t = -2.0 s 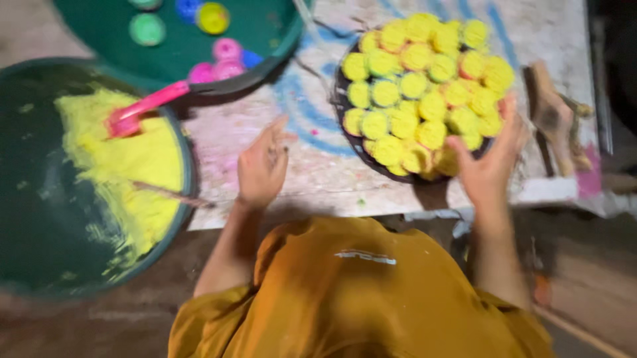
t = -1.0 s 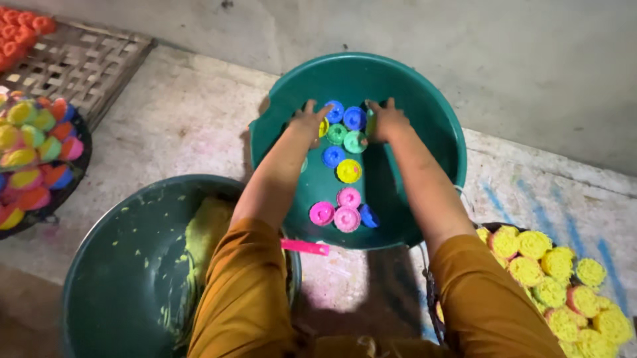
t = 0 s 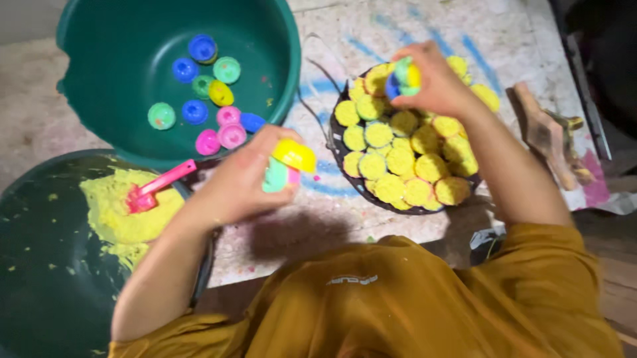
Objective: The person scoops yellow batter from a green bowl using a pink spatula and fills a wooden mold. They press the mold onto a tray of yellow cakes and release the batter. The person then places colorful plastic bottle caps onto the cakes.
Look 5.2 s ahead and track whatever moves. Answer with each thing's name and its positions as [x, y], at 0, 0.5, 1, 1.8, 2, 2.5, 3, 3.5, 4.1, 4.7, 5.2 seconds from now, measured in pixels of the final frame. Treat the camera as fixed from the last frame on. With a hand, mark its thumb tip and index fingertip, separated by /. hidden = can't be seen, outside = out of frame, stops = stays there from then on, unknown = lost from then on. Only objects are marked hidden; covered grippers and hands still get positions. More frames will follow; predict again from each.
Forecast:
blue plastic cap: [394, 86] [390, 115] stops
mint green plastic cap: [402, 76] [415, 86] [407, 93] stops
yellow plastic cap: [413, 76] [421, 87] [440, 84] [384, 155] stops
mint green plastic cap: hidden hidden [446, 93] [417, 185] [410, 190] stops
yellow plastic cap: [295, 155] [352, 209] [339, 215] [354, 216] [397, 211] [423, 152] [415, 162] stops
pink plastic cap: [294, 177] [356, 226] [357, 228] [358, 232] [372, 210] [400, 167] [425, 128] [421, 132] stops
mint green plastic cap: [275, 176] [345, 231] [336, 236] [349, 234] [387, 229] [400, 185] [436, 123] [449, 87] [436, 87] stops
mint green plastic cap: hidden hidden hidden hidden hidden hidden [431, 119] [454, 90] [417, 100] [414, 94] [440, 132]
blue plastic cap: [202, 48] [202, 48] [202, 48] [202, 48] [202, 48] [202, 48] [202, 48] [202, 48] [202, 48] [202, 48] [282, 81]
left hand: [296, 186]/[299, 143] [367, 240]/[359, 206] [359, 233]/[347, 210] [371, 238]/[362, 208] [407, 240]/[401, 204] [425, 196]/[405, 134] [408, 121]/[408, 102] [393, 123]/[391, 117] [383, 113]/[383, 96] [231, 90]/[200, 45] [230, 88]/[227, 65]
right hand: [393, 105]/[392, 58] [423, 111]/[420, 77] [441, 99]/[448, 78] [421, 209]/[419, 173] [420, 230]/[415, 198] [435, 153]/[436, 138] [449, 117]/[454, 109] [479, 78]/[481, 73] [424, 105]/[426, 96] [394, 95]/[394, 79] [412, 112]/[413, 101]

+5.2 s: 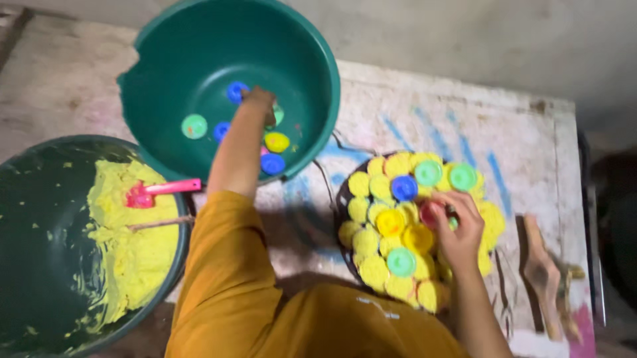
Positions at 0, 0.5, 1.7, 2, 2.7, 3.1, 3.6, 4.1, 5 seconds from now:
blue plastic cap: [323, 144] [426, 224] [466, 247] [453, 238] stops
mint green plastic cap: [275, 114] [426, 244] [408, 286] [405, 294] stops
yellow plastic cap: [277, 142] [277, 142] [277, 142] [271, 145] [262, 149] [260, 136] [257, 117] [254, 95] [460, 190]
dark green plastic cap: [244, 133] [244, 133] [244, 133] [244, 133] [244, 133] hidden hidden hidden [462, 187]
blue plastic cap: [237, 92] [237, 92] [237, 92] [237, 92] [237, 92] [237, 92] [221, 111] [248, 102] [469, 183]
blue plastic cap: [222, 131] [222, 131] [222, 131] [222, 131] [214, 155] [210, 145] [204, 129] [197, 110] [323, 247]
left hand: [268, 123]/[271, 103] [435, 262]/[442, 230] [433, 286]/[449, 274] [310, 165]/[315, 143] [209, 166]/[214, 142] [190, 141]/[192, 126] [200, 147]/[201, 123] [209, 123]/[194, 93] [331, 262]/[327, 209]
right hand: [433, 201]/[436, 192] [449, 247]/[453, 240] [482, 249]/[484, 246] [434, 216]/[438, 200] [267, 164]/[259, 130] [253, 143]/[243, 126] [234, 129]/[226, 104] [245, 108]/[238, 93] [478, 186]/[483, 186]

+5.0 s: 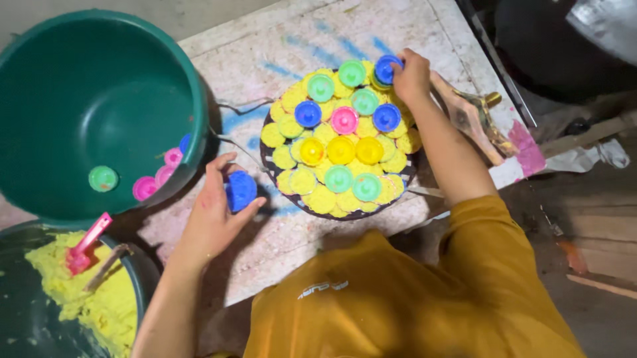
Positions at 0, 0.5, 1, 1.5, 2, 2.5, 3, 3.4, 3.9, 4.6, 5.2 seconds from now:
dark green plastic cap: [384, 76] [417, 149] [393, 171] stops
blue plastic cap: [388, 68] [425, 142] [438, 159] [421, 156] [404, 153] stops
blue plastic cap: [240, 191] [289, 219] [305, 208] [315, 216] [306, 164] [297, 154] [278, 181] [271, 167] stops
bright pink plastic cap: [144, 188] [144, 188] [144, 188] [144, 188] [144, 188] [144, 188] [144, 188] [144, 188] [144, 188] [292, 137] [286, 132]
light pink plastic cap: [165, 176] [165, 176] [165, 176] [165, 176] [165, 176] [165, 176] [165, 176] [165, 176] [161, 176] [238, 152] [300, 189]
left hand: [263, 201]/[230, 156] [309, 225]/[291, 200] [326, 217]/[309, 188] [338, 227]/[311, 182] [283, 217]/[259, 198] [273, 207]/[264, 194] [274, 199]/[266, 186] [162, 167]/[151, 143] [176, 185]/[164, 172] [252, 142]/[246, 139] [307, 193]/[298, 172]
right hand: [392, 64]/[397, 62] [427, 138]/[429, 133] [448, 150]/[441, 149] [396, 167]/[397, 156] [308, 148]/[307, 146] [296, 139]/[296, 138] [282, 167]/[279, 162] [280, 150]/[271, 133] [294, 138]/[288, 126] [286, 128]/[272, 115] [298, 130]/[296, 112]

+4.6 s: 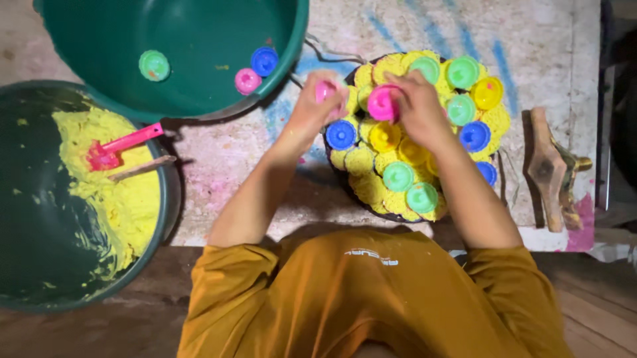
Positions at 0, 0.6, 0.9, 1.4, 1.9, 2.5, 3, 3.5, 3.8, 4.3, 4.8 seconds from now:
wooden dough press with brass nozzle: [548, 168] [548, 168] [548, 168] [548, 168] [548, 168] [557, 158] [588, 160] [511, 154] [500, 152] [503, 152] [520, 145]
bright pink plastic cap: [384, 102] [375, 93] stops
light pink plastic cap: [326, 93] [373, 163] [387, 162] [491, 170] [517, 114] [506, 101] stops
left hand: [345, 90]/[337, 81] [374, 169]/[377, 145] [385, 174]/[391, 141] [422, 194]/[438, 169] [442, 155]/[442, 155] [441, 160]/[453, 145] [513, 154]/[519, 123] [485, 74]/[487, 95] [472, 80]/[473, 99] [486, 78]/[484, 97] [509, 114]/[504, 117]
right hand: [387, 92]/[380, 70] [394, 98]/[403, 78] [492, 127]/[505, 113] [501, 167]/[501, 162] [532, 111]/[532, 108] [547, 174]/[608, 160] [572, 212]/[571, 207] [556, 173]/[543, 212] [543, 173]/[537, 198] [545, 178]/[538, 196] [559, 184]/[545, 200]

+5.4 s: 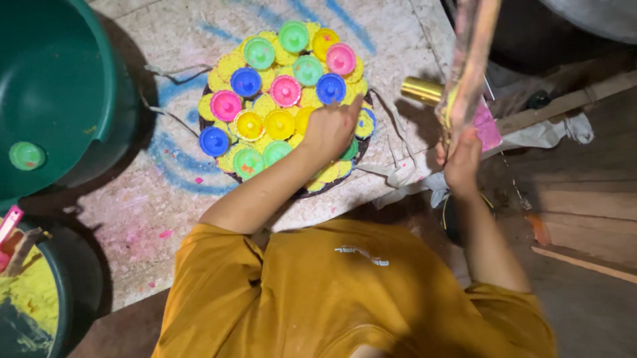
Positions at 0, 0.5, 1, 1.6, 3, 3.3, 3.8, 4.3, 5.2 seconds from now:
wooden dough press with brass nozzle: [463, 89] [483, 118] [254, 326] outside outside outside outside outside outside
wooden stick: [24, 251] [24, 251] [24, 251] [24, 251] [59, 328] [9, 283] outside outside outside
left hand: [349, 121]/[361, 91] [358, 135]/[372, 83] [296, 292]/[305, 265] outside outside outside outside outside outside
right hand: [475, 130]/[444, 138] [488, 155]/[449, 154] [329, 303]/[329, 241] outside [70, 320]/[65, 333] outside/[20, 274] outside outside outside

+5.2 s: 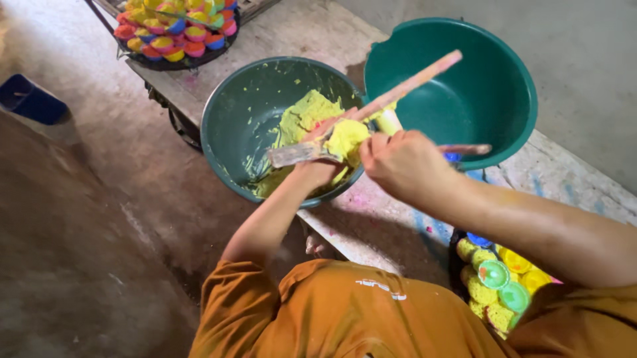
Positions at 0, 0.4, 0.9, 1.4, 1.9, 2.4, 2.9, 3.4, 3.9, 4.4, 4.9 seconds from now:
wooden dough press with brass nozzle: [343, 137] [323, 138] [298, 109] [307, 92] [311, 82] [369, 109] [546, 318] outside outside outside outside
wooden stick: [418, 150] [465, 137] [457, 133] [384, 153] [370, 138] [371, 171] stops
left hand: [359, 131]/[361, 109] [331, 141]/[323, 101] [316, 112]/[309, 84] [327, 94]/[324, 71] [331, 92]/[310, 57] [365, 144]/[373, 146] [501, 319]/[521, 308] outside outside [616, 287]/[633, 298] [632, 291]/outside
right hand: [382, 152]/[380, 144] [437, 151]/[428, 142] [444, 142]/[428, 133] [384, 165]/[374, 148] [374, 147]/[368, 136] [432, 121]/[426, 80] outside outside outside outside outside

